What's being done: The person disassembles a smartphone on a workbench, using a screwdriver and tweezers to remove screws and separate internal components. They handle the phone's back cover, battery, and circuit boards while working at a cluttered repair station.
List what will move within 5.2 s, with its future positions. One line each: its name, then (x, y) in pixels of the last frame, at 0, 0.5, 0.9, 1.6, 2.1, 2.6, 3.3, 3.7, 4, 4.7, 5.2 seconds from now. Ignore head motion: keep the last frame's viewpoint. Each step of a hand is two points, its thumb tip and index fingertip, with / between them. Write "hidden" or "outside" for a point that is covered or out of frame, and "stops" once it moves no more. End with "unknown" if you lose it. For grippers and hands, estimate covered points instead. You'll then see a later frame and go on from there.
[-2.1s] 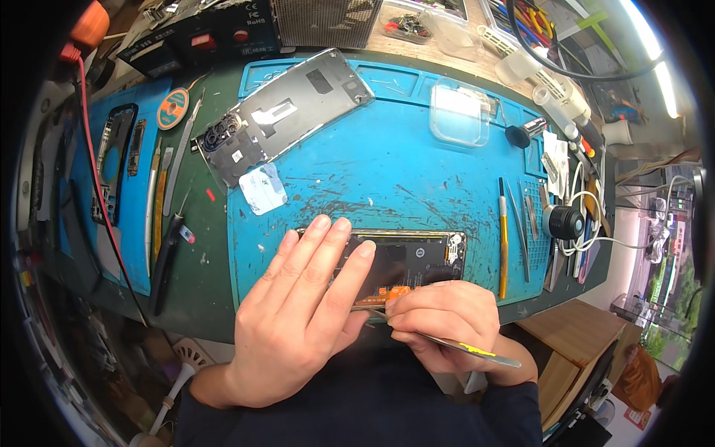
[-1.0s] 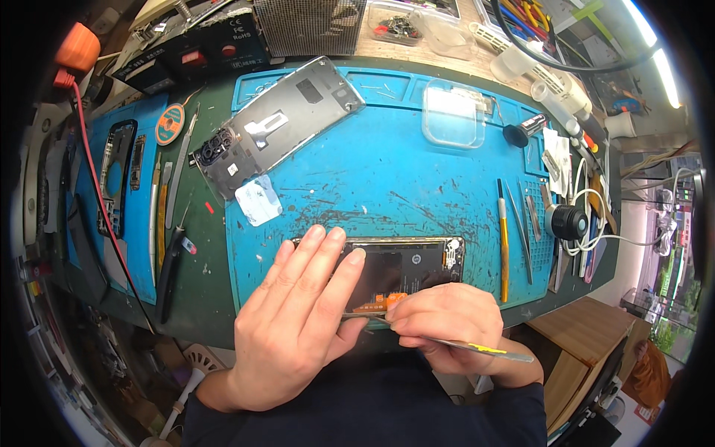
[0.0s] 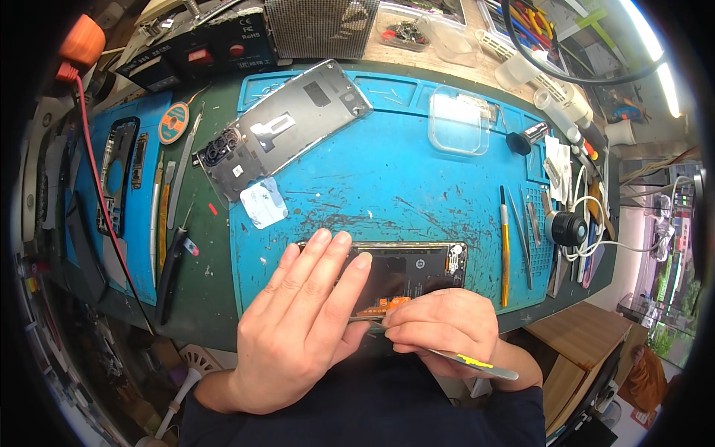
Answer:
metal tweezers with yellow tape: (445, 354) (447, 351) (445, 353) (446, 350) (443, 352) (460, 319) (458, 320) (455, 327) (468, 340) (503, 242) (503, 242)
slim plain metal tweezers: (525, 240) (525, 240) (525, 240) (525, 240) (525, 240) (525, 240) (525, 240) (525, 240) (525, 240) (521, 226) (485, 292)
right hand: (383, 345)/(391, 330) (388, 339)/(391, 329) (384, 341)/(392, 330) (386, 341)/(391, 330) (386, 339)/(389, 330) (400, 327)/(406, 314) (396, 328)/(404, 313) (393, 331)/(402, 318) (402, 333)/(412, 315) (518, 242)/(529, 208) (482, 288)/(481, 278)

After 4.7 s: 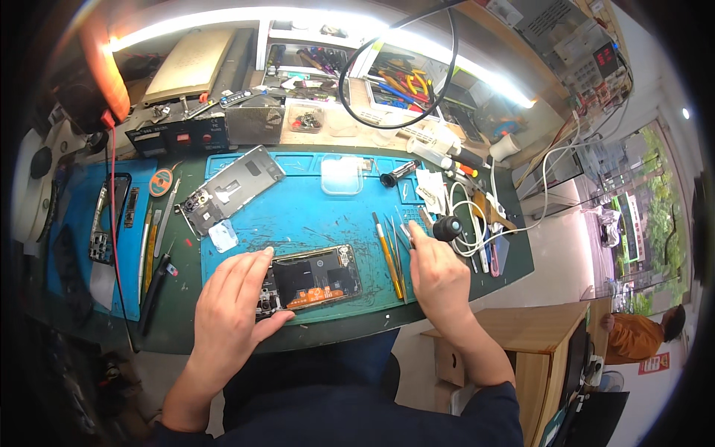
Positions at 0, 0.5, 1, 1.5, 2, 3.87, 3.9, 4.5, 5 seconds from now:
metal tweezers with yellow tape: (397, 257) (397, 257) (397, 257) (397, 257) (397, 257) (397, 257) (397, 257) (406, 236) (358, 327)
slim plain metal tweezers: (408, 238) (380, 282) (362, 288) (361, 289) (361, 288) (417, 253) (416, 252) (418, 256) (419, 258)
left hand: (281, 316)/(270, 251) (283, 319)/(270, 253) (287, 325)/(272, 259) (286, 327)/(270, 259) (285, 327)/(269, 257) (285, 318)/(267, 253) (285, 317)/(266, 253) (284, 304)/(267, 246) (250, 304)/(244, 287)
right hand: (414, 253)/(411, 224) (384, 285)/(376, 275) (340, 308)/(328, 302) (340, 310)/(328, 302) (340, 309)/(326, 301) (417, 256)/(416, 236) (414, 260)/(414, 239) (411, 255)/(401, 236) (335, 333)/(326, 317)

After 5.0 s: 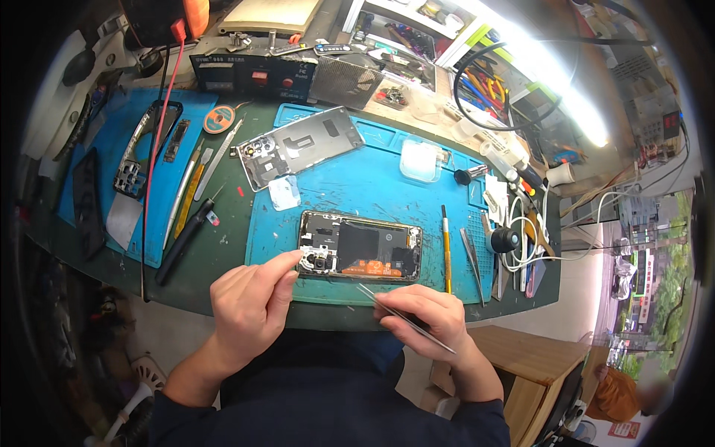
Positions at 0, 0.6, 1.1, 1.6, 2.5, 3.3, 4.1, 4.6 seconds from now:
opened smartphone body: (360, 247) (360, 247) (360, 247) (360, 247) (369, 219) (380, 221) stops
metal tweezers with yellow tape: (408, 320) (419, 305) (400, 343) (372, 335) (398, 250) (459, 229) (454, 251) (454, 251)
black electric rotary pen tool: (183, 239) (183, 239) (183, 239) (183, 239) (183, 239) (192, 236) (374, 324) (378, 306)
left hand: (298, 273)/(298, 254) (300, 277)/(297, 251) (325, 301)/(324, 285) (304, 298)/(304, 281) (286, 280)/(288, 273) (192, 253)/(185, 227) (281, 293)/(281, 265) (270, 291)/(271, 269)
right hand: (379, 320)/(377, 302) (375, 305)/(373, 289) (359, 325)/(354, 315) (340, 318)/(332, 306) (376, 255)/(391, 213) (465, 258)/(456, 232) (347, 319)/(373, 292) (364, 306)/(366, 280)

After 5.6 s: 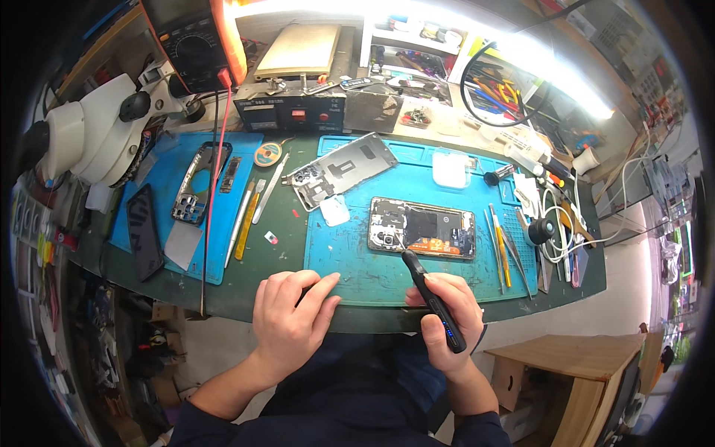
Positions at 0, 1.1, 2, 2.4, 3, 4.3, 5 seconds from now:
black electric rotary pen tool: (433, 299) (381, 303) (414, 305) (393, 344) (393, 345) (400, 342) (387, 338)
left hand: (333, 300)/(335, 277) (344, 322)/(344, 291) (335, 319)/(345, 293) (336, 320)/(344, 294) (336, 322)/(344, 298) (337, 321)/(344, 296) (330, 306)/(341, 285)
right hand: (413, 316)/(423, 278) (366, 330)/(362, 309) (378, 342)/(391, 297) (379, 343)/(383, 323) (376, 354)/(384, 329) (375, 359)/(383, 331) (363, 330)/(375, 310)

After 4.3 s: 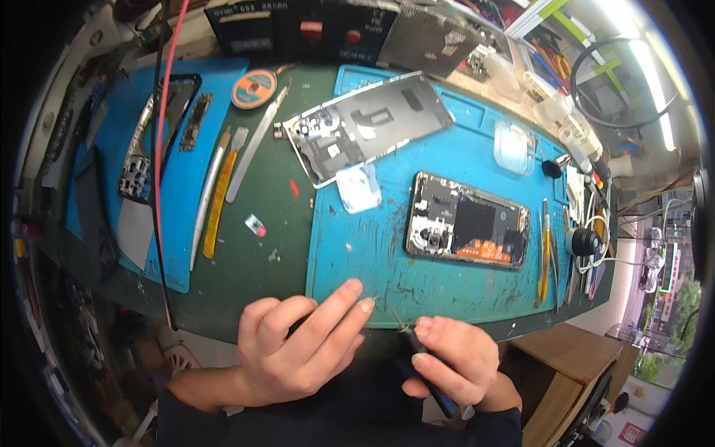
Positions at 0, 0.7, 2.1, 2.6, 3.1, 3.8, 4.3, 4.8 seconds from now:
black electric rotary pen tool: (428, 369) (415, 365) stops
tiny metal phone part: (377, 297) (378, 284) stops
left hand: (347, 331)/(358, 302) (339, 314)/(356, 289) stops
right hand: (394, 383)/(408, 353) (383, 350)/(400, 327) (383, 347)/(399, 328) unknown

